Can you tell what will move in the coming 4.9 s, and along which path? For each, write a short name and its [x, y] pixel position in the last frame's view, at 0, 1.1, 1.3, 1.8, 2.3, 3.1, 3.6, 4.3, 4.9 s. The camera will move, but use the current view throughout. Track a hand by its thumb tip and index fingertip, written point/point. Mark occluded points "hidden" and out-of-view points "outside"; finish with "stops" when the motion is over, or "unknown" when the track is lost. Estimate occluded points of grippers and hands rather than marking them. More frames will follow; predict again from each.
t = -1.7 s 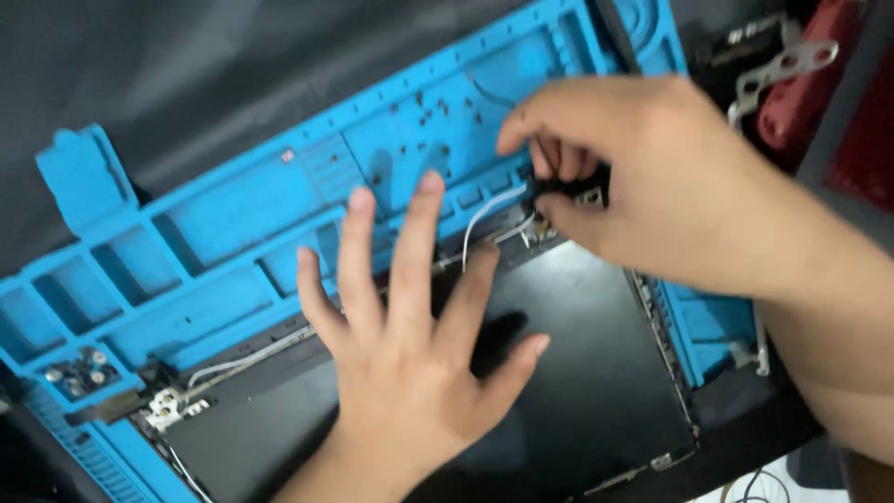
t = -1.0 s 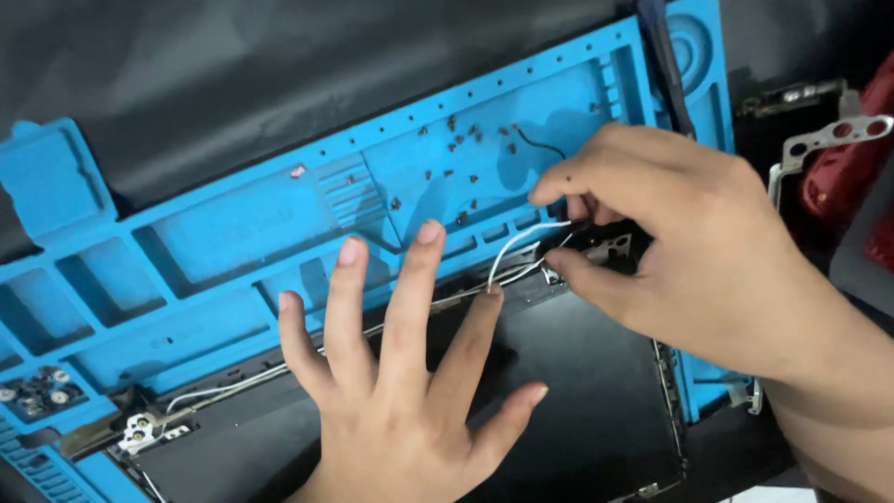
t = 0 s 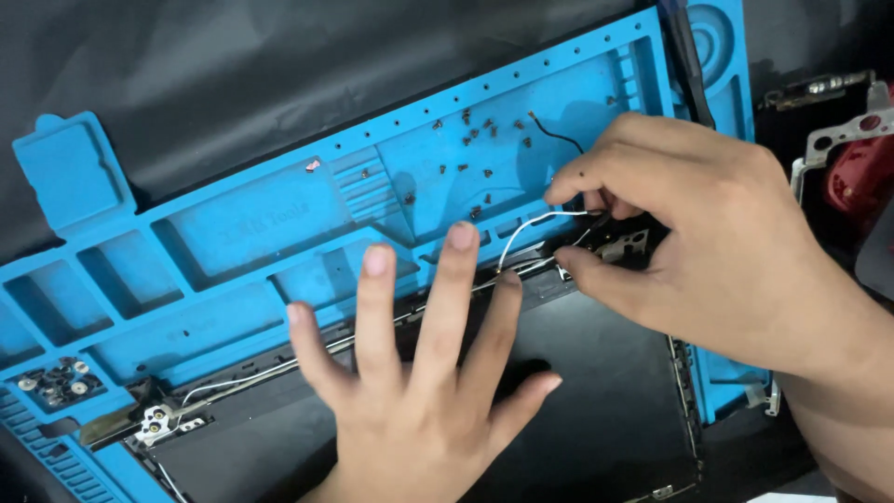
white antenna wire: [531, 221] [540, 240] [552, 237] [562, 243] [542, 229] [536, 214] [572, 224] [574, 200] [536, 223]
black antenna wire: [559, 137] [557, 128] [552, 133] [567, 133] [588, 113] [606, 126] [670, 142] [687, 129] [606, 134]
left hand: [549, 363]/[504, 282] [574, 383]/[552, 262] [572, 380]/[552, 263] [571, 378]/[546, 264] [571, 370]/[554, 266] [573, 385]/[557, 258] [574, 389]/[552, 260] [569, 382]/[550, 265] [575, 387]/[550, 265]
right hand: [565, 256]/[561, 196] [573, 248]/[562, 196] [579, 247]/[567, 190] [586, 247]/[569, 192] [605, 241]/[578, 189] [597, 224]/[588, 198] [594, 224]/[612, 207] [612, 221]/[629, 196] [588, 251]/[604, 205]

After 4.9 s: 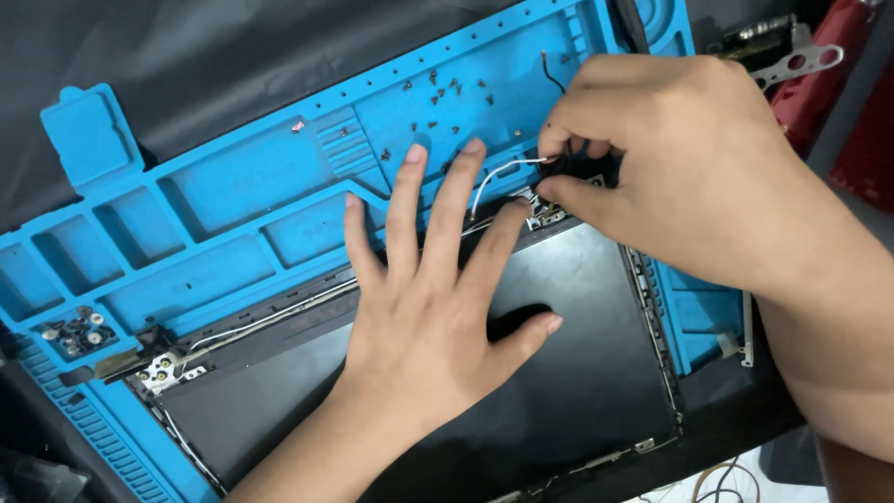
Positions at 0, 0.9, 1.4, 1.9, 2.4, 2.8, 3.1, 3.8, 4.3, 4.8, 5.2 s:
white antenna wire: [500, 169] [515, 178] [542, 189] [540, 190] [544, 178] [502, 162] [504, 175] [499, 168] [489, 180] [498, 184] [466, 205]
black antenna wire: [555, 81] [572, 69] [601, 68] [600, 55] [621, 64] [584, 49] [580, 113] [543, 106] [502, 127] hidden hidden
left hand: [549, 326]/[517, 210] [552, 322]/[522, 217] [550, 324]/[519, 216] [559, 322]/[536, 194] [565, 321]/[544, 194] [567, 325]/[542, 191] [564, 327]/[540, 192] [554, 320]/[544, 198] [545, 315]/[527, 201] [513, 266]/[474, 171] [431, 224]/[430, 191]
right hand: [550, 194]/[558, 146] [563, 187]/[565, 146] [568, 164]/[571, 147] [572, 170]/[575, 151] [572, 157]/[575, 142] [547, 154]/[561, 133] [540, 158]/[556, 116] [548, 129]/[535, 96] [543, 130]/[522, 75] [550, 156]/[525, 141] [539, 170]/[519, 157]

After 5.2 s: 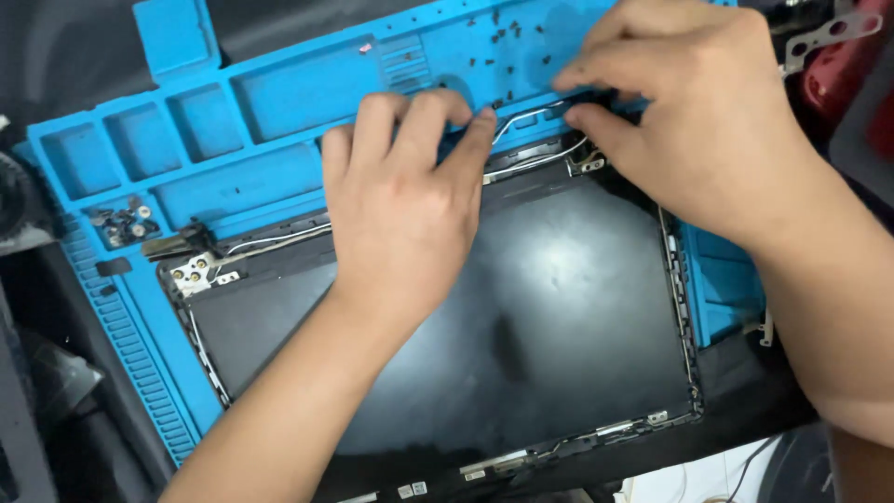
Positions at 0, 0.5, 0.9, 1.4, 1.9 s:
white antenna wire: [522, 115] [498, 119] [492, 115] [514, 118] [524, 100]
left hand: [478, 151]/[481, 117] [487, 158]/[476, 154] [471, 157]/[473, 148] [469, 144]/[468, 138] [487, 148]/[472, 151]
right hand: [583, 104]/[569, 86] [572, 117]/[558, 123] [555, 92]/[544, 95] [577, 88]/[601, 65] unknown

